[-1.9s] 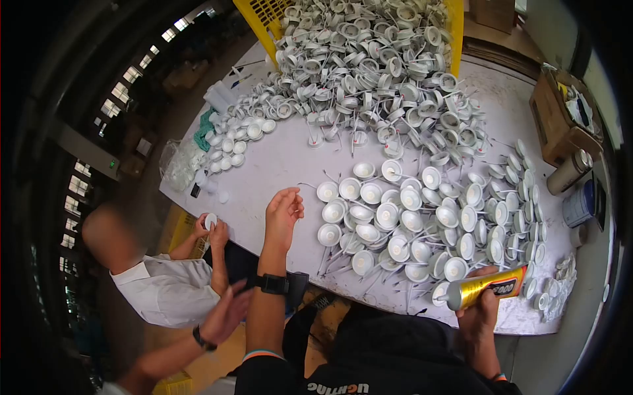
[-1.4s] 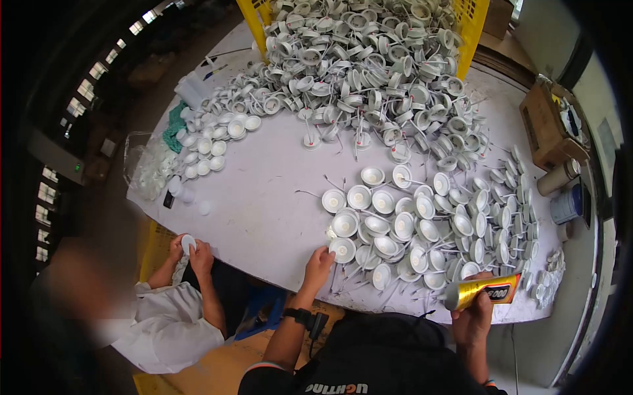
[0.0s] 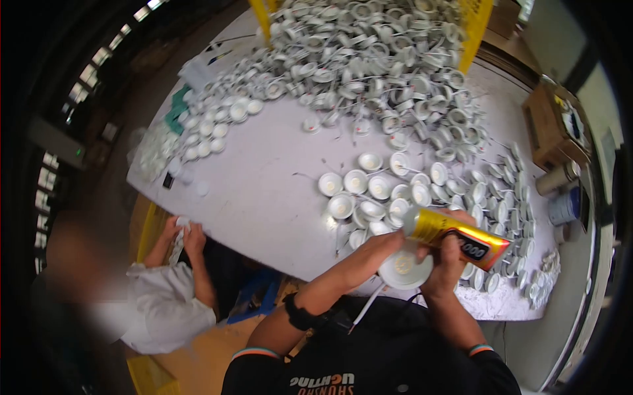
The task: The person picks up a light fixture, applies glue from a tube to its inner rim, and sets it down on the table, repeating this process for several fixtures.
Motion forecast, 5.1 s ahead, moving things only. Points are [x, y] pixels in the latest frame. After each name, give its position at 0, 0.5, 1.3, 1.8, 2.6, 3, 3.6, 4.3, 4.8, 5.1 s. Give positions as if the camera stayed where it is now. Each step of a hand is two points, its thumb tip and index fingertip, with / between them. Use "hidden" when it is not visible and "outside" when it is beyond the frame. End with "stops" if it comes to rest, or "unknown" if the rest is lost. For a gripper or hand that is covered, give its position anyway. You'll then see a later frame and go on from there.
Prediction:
yellow glue tube: [456, 238] [483, 212] [492, 270] [479, 277] [484, 270] [488, 271] [473, 279] [467, 284] [472, 279] [475, 281]
white round light fixture: [405, 265] [424, 239] [369, 275] [398, 271] [249, 181] [376, 246] [394, 269] [399, 273] [389, 259] [389, 257]
left hand: [401, 234]/[416, 242] [400, 231]/[411, 219] [340, 240]/[390, 247] [377, 246]/[412, 245] [238, 183]/[255, 167] [351, 219]/[384, 218] [373, 241]/[407, 241] [382, 246]/[412, 243] [370, 252]/[388, 227] [374, 257]/[389, 222]
right hand: [448, 239]/[450, 217] [486, 206]/[459, 205] [477, 283]/[484, 253] [450, 290]/[468, 258] [474, 277]/[479, 246] [466, 277]/[482, 251] [443, 288]/[467, 258] [437, 290]/[461, 260] [443, 278]/[460, 256] [441, 294]/[446, 271]

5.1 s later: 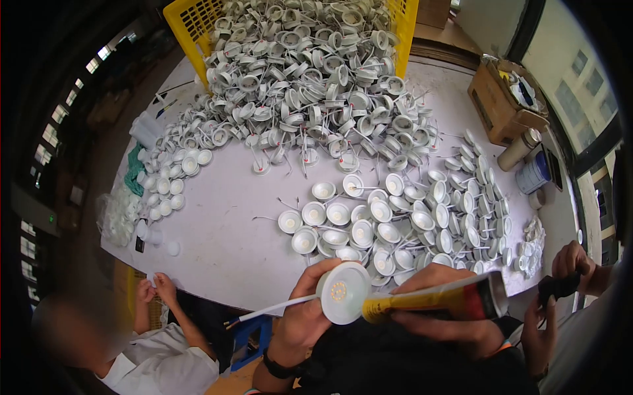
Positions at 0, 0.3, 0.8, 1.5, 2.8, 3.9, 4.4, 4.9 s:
yellow glue tube: [433, 301] [422, 280] [435, 261] [438, 247] [423, 163] [196, 229] [197, 240] [199, 243]
white round light fixture: [345, 293] [353, 288] [266, 254] [239, 243] hidden hidden hidden hidden
left hand: [328, 299]/[339, 259] [327, 289]/[349, 255] [249, 252]/[269, 243] [229, 268]/[241, 263] [375, 162]/[394, 155] [185, 240]/[200, 229] [185, 253]/[201, 242] [186, 257]/[198, 238]
right hand: [401, 321]/[400, 299] [386, 295]/[384, 279] [424, 265]/[426, 250] [419, 253]/[416, 242] [459, 211]/[455, 145] [389, 191]/[405, 205] [397, 174]/[410, 189] [421, 167]/[440, 171]

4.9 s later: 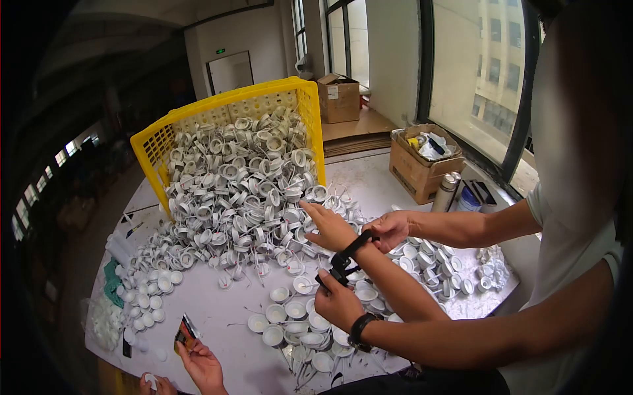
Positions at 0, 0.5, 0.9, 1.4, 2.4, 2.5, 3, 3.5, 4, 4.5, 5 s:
yellow glue tube: [186, 335] [185, 342] [187, 345] [143, 328] [229, 331] [233, 328] [238, 296] [247, 308] [246, 311] [273, 293] [297, 277]
left hand: [177, 344]/[184, 331] [180, 352]/[183, 336] [181, 353]/[183, 338] [143, 339]/[150, 331] [222, 331]/[224, 328] [226, 328]/[229, 325] [217, 300]/[226, 294] [229, 312]/[237, 306] [230, 317]/[236, 311] [257, 303]/[262, 296] [283, 285]/[291, 279]
right hand: [329, 255]/[339, 254] [315, 193]/[322, 187] [342, 219]/[343, 208] [351, 283]/[347, 266] [354, 266]/[341, 261] [352, 270]/[340, 265] [296, 318]/[289, 287] [358, 250]/[344, 242] [382, 237]/[370, 237] [344, 257]/[334, 251] [314, 295]/[309, 281]

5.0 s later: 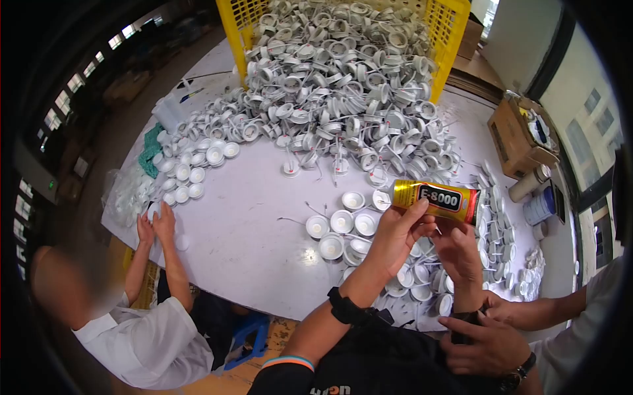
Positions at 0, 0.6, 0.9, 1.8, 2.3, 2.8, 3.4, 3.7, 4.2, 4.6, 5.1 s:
yellow glue tube: [435, 200] [447, 218] [439, 216] [426, 221] [434, 232] [492, 243] [492, 229] [497, 243] [500, 279] [495, 281] [488, 288]
white round light fixture: [331, 247] [331, 247] [331, 247] [326, 244] [384, 262] [464, 265] [441, 252] [421, 268] [434, 289] [436, 294] [434, 296]
left hand: [420, 205]/[425, 200] [437, 229]/[436, 219] [406, 245]/[408, 227] [323, 253]/[320, 252] [374, 257]/[376, 259] [419, 266]/[424, 258] [422, 272]/[423, 243] [381, 267]/[403, 243] [403, 283]/[420, 271] [407, 288]/[425, 275] [407, 290]/[422, 276]
right hand: [449, 231]/[441, 209] [449, 224]/[438, 209] [451, 214]/[436, 210] [426, 222]/[419, 215] [431, 237]/[426, 220] [485, 245]/[486, 226] [489, 234]/[485, 213] [491, 253]/[489, 228] [481, 293]/[491, 265] [474, 294]/[484, 268] [465, 300]/[477, 276]

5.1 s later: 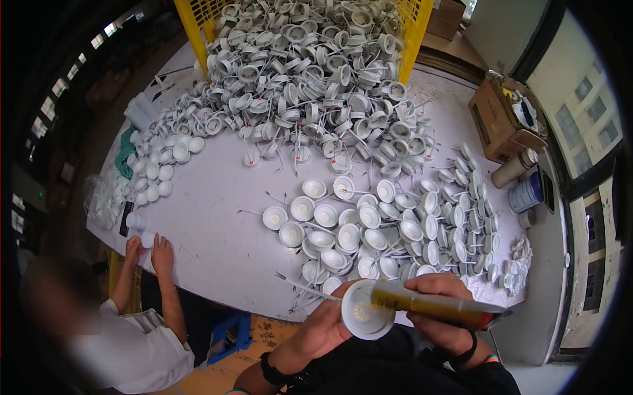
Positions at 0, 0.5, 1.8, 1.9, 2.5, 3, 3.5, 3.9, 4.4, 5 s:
yellow glue tube: [435, 306] [438, 311] [435, 251] [436, 252] [433, 228] [432, 236] [461, 277] [449, 304] [429, 306] [425, 312]
white round light fixture: [367, 309] [359, 305] [270, 257] [243, 253] [213, 221] [213, 221] hidden hidden hidden hidden
white round light fixture: [275, 217] [275, 217] [275, 217] [275, 217] [275, 217] [269, 217] [318, 289] [350, 305] [351, 314] [350, 313]
left hand: [335, 299]/[365, 281] [339, 307]/[351, 276] [250, 257]/[270, 246] [227, 250]/[245, 242] [227, 232]/[232, 233] [264, 219]/[262, 221] [288, 278]/[320, 260] [315, 296]/[355, 280] [318, 301]/[359, 292] [321, 304]/[356, 288]
right hand: [405, 317]/[420, 291] [409, 313]/[422, 291] [438, 255]/[424, 238] [438, 257]/[428, 236] [439, 228]/[427, 216] [440, 236]/[428, 231] [448, 290]/[444, 263] [415, 319]/[429, 285] [395, 317]/[404, 287] [394, 318]/[403, 291]

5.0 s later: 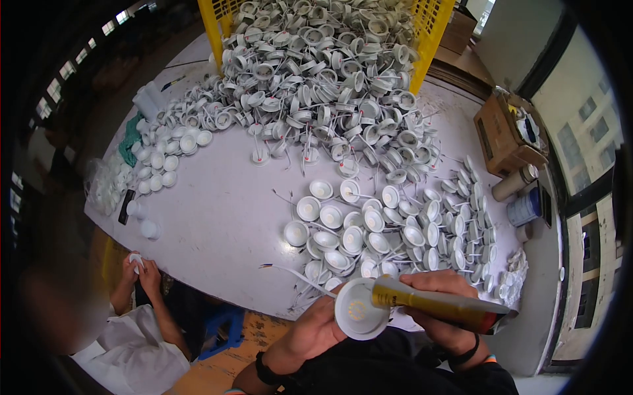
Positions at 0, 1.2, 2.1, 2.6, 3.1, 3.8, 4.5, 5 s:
yellow glue tube: [437, 305] [446, 251] [479, 262] [495, 268] [494, 269] [494, 271] [492, 274] [479, 262]
white round light fixture: [362, 308] [283, 255] [220, 236] [220, 236] [220, 236] [220, 236] hidden hidden
left hand: [335, 298]/[366, 285] [262, 253]/[285, 242] [270, 312]/[292, 319] unknown
right hand: [406, 312]/[417, 284] [435, 256]/[432, 245] [480, 262]/[475, 254] [496, 269]/[490, 260] unknown

